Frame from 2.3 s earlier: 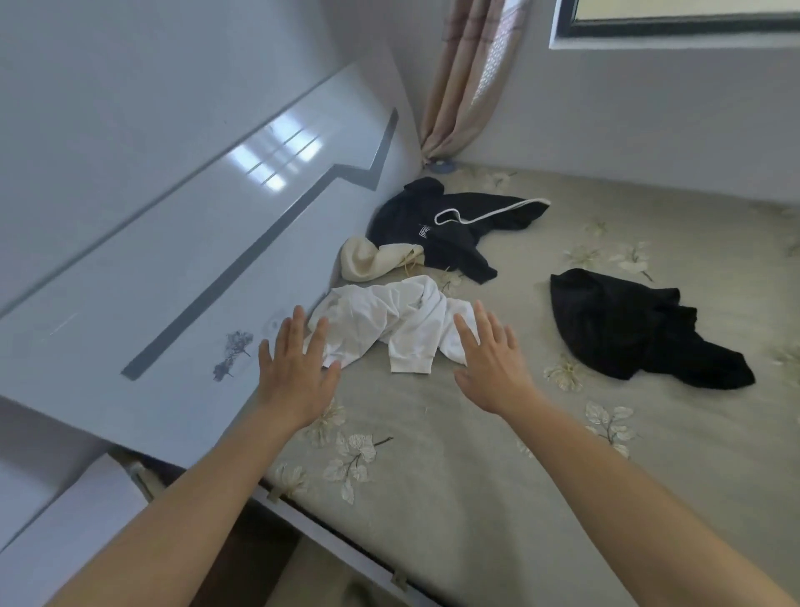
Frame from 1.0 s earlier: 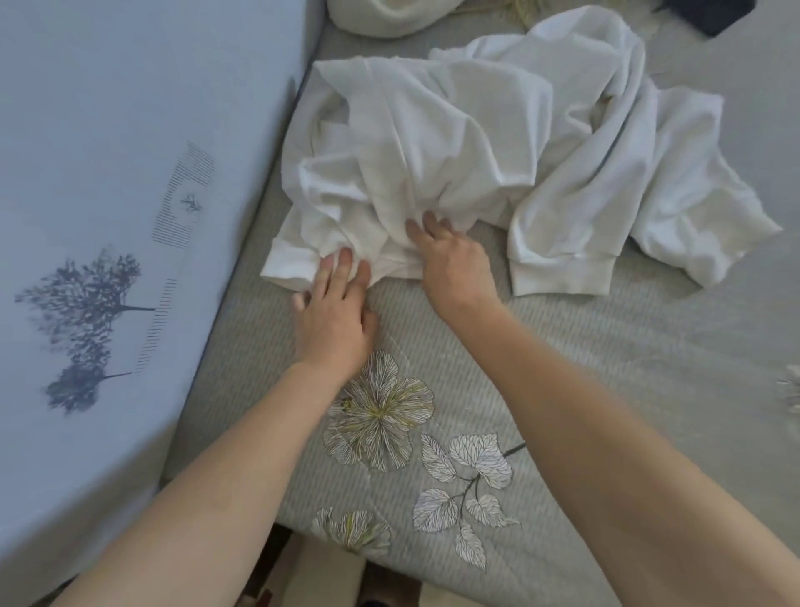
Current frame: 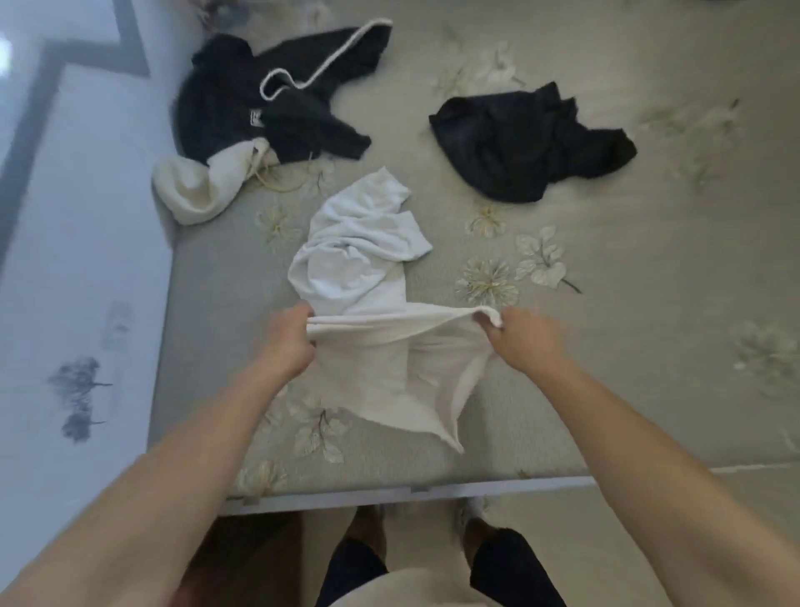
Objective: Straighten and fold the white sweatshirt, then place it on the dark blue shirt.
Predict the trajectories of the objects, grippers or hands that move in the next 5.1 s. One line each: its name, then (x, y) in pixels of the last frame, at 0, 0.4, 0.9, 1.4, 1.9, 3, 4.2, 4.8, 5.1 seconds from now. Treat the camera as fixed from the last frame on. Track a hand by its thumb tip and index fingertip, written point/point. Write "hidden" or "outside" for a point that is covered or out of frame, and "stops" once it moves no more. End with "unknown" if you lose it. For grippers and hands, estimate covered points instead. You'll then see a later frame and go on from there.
white sweatshirt: (381, 319) (475, 9) (513, 334) (509, 474) (708, 575) (633, 464) (749, 429) (508, 465) (503, 400)
left hand: (309, 340)/(310, 319) outside (287, 262)/(267, 171) (371, 408)/(346, 382) (585, 409)/(587, 404) unknown
right hand: (475, 312)/(503, 335) outside outside outside outside (622, 498)/(696, 405) unknown

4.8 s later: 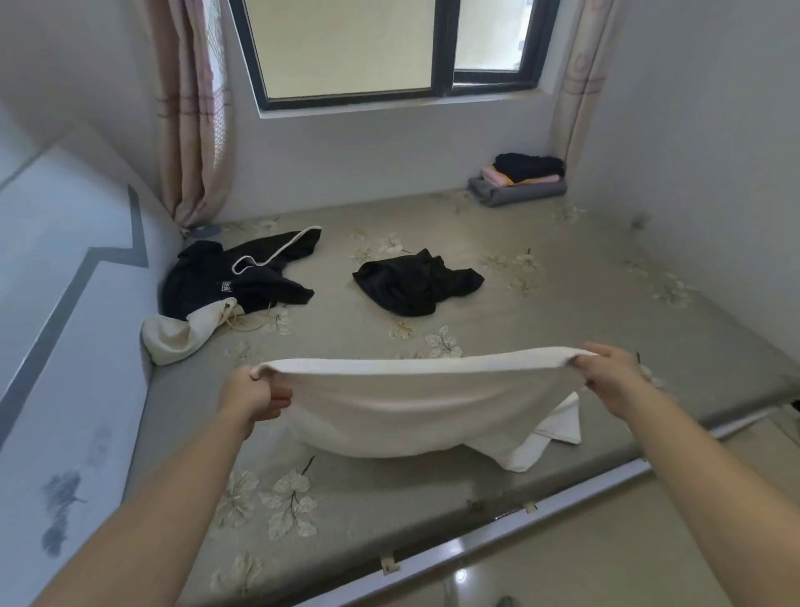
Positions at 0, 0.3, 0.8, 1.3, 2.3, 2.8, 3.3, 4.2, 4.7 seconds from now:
white sweatshirt: (419, 407) (408, 371) (386, 235) (324, 195) (360, 420) (365, 434) (365, 433) (375, 385) (387, 372)
left hand: (267, 375)/(271, 379) (241, 329)/(252, 332) (205, 152)/(213, 148) (114, 139)/(117, 133) (319, 525)/(312, 500) (332, 544)/(325, 519) (338, 535)/(323, 546) (433, 389)/(420, 367) (434, 388)/(419, 366)
right hand: (564, 359)/(574, 350) (558, 302)/(554, 294) (514, 143)/(507, 147) (485, 152)/(474, 148) (463, 478)/(456, 451) (460, 494)/(458, 481) (460, 501)/(470, 505) (532, 346)/(540, 354) (467, 354)/(474, 341)

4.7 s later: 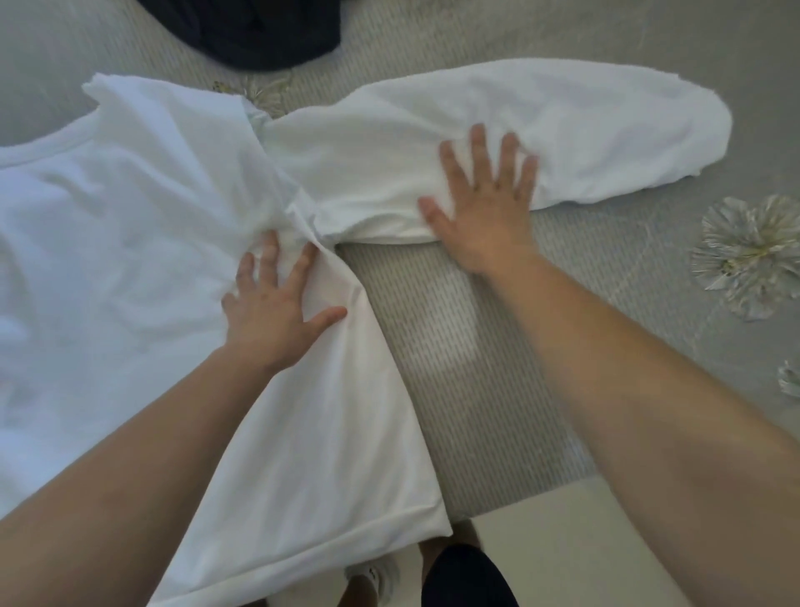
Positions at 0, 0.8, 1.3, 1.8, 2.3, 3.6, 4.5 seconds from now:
white sweatshirt: (200, 300) (259, 260) (227, 271) (147, 373) (172, 364) (41, 378) (51, 397)
left hand: (341, 307)/(303, 244) (416, 245)/(396, 193) (429, 251)/(406, 194) outside/(42, 297) (25, 323)/(10, 325) outside outside
right hand: (428, 199)/(454, 146) (598, 179)/(665, 224) (637, 77)/(620, 73) (95, 275)/(113, 249) (177, 307)/(193, 249) outside outside/(43, 263)

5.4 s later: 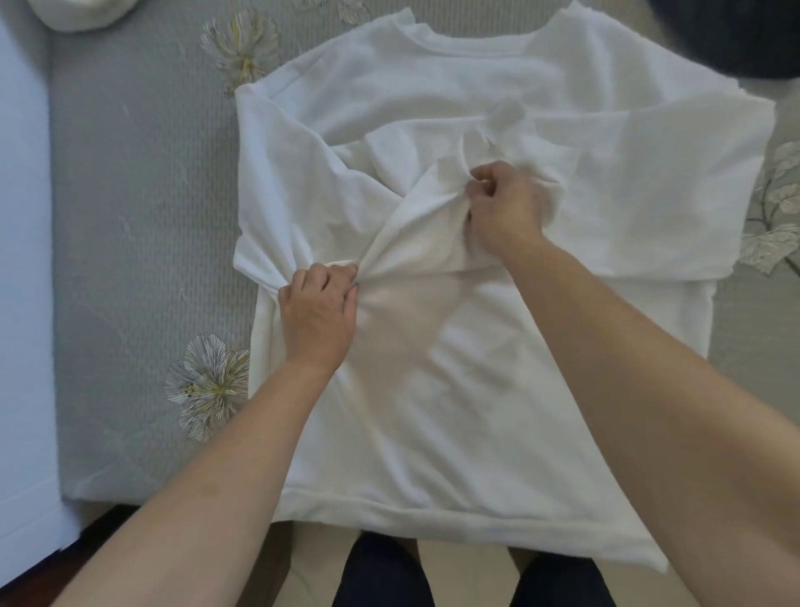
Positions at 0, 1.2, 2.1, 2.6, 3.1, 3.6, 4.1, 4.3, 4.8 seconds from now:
white sweatshirt: (469, 288) (504, 274) (506, 309) (474, 384) (465, 431) (474, 477) outside outside (503, 363)
left hand: (349, 289)/(348, 272) (510, 297)/(484, 244) (491, 333)/(468, 285) (321, 493)/(292, 455) (372, 536)/(387, 494) outside/(376, 586) outside outside (357, 273)/(368, 265)
right hand: (479, 183)/(479, 172) (623, 294)/(671, 247) (595, 354)/(635, 310) (458, 542)/(478, 481) (561, 553)/(534, 507) outside outside outside (681, 278)/(664, 264)

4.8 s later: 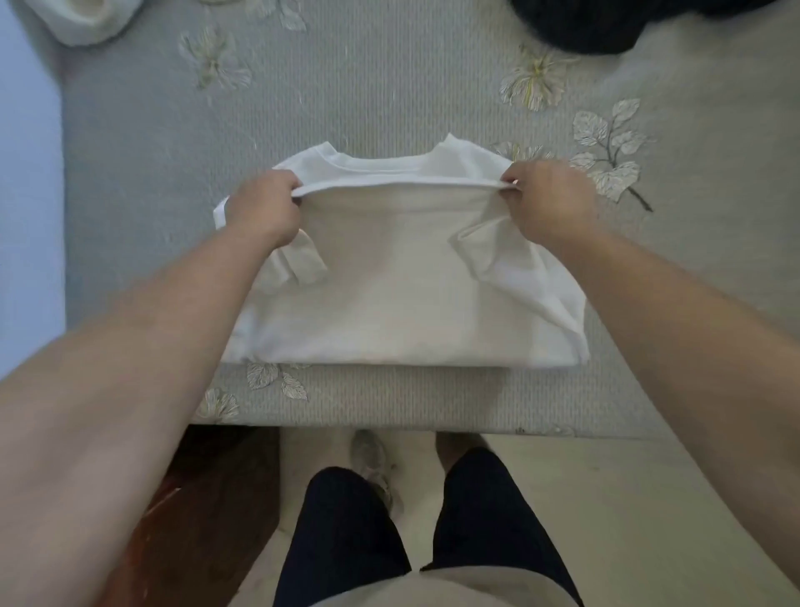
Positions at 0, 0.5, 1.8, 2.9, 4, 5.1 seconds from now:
white sweatshirt: (402, 263) (407, 246) (391, 230) (404, 234) (299, 237) (297, 240)
left hand: (289, 197)/(300, 196) (307, 168)/(313, 163) (372, 240)/(351, 203) (536, 348)/(536, 323) (239, 337)/(241, 331) (238, 226)/(206, 236)
right hand: (513, 186)/(509, 182) (483, 151)/(497, 153) (511, 221)/(540, 182) (550, 216)/(558, 224) (196, 212)/(236, 207) (340, 249)/(381, 245)

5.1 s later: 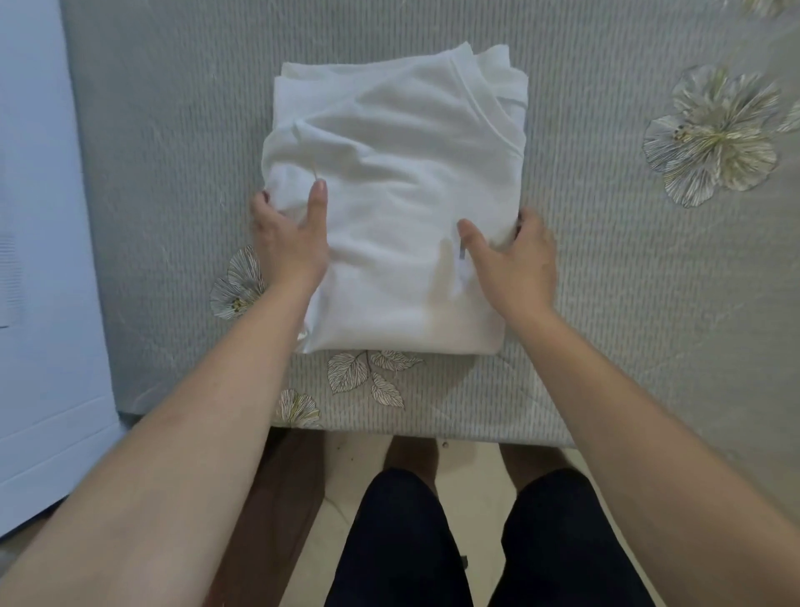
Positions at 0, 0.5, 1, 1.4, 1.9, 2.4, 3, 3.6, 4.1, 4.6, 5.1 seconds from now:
white sweatshirt: (398, 207) (418, 220) hidden hidden hidden hidden hidden hidden hidden hidden hidden
left hand: (319, 184)/(269, 195) (360, 204)/(294, 137) unknown
right hand: (464, 221)/(507, 215) (474, 218)/(551, 139) unknown

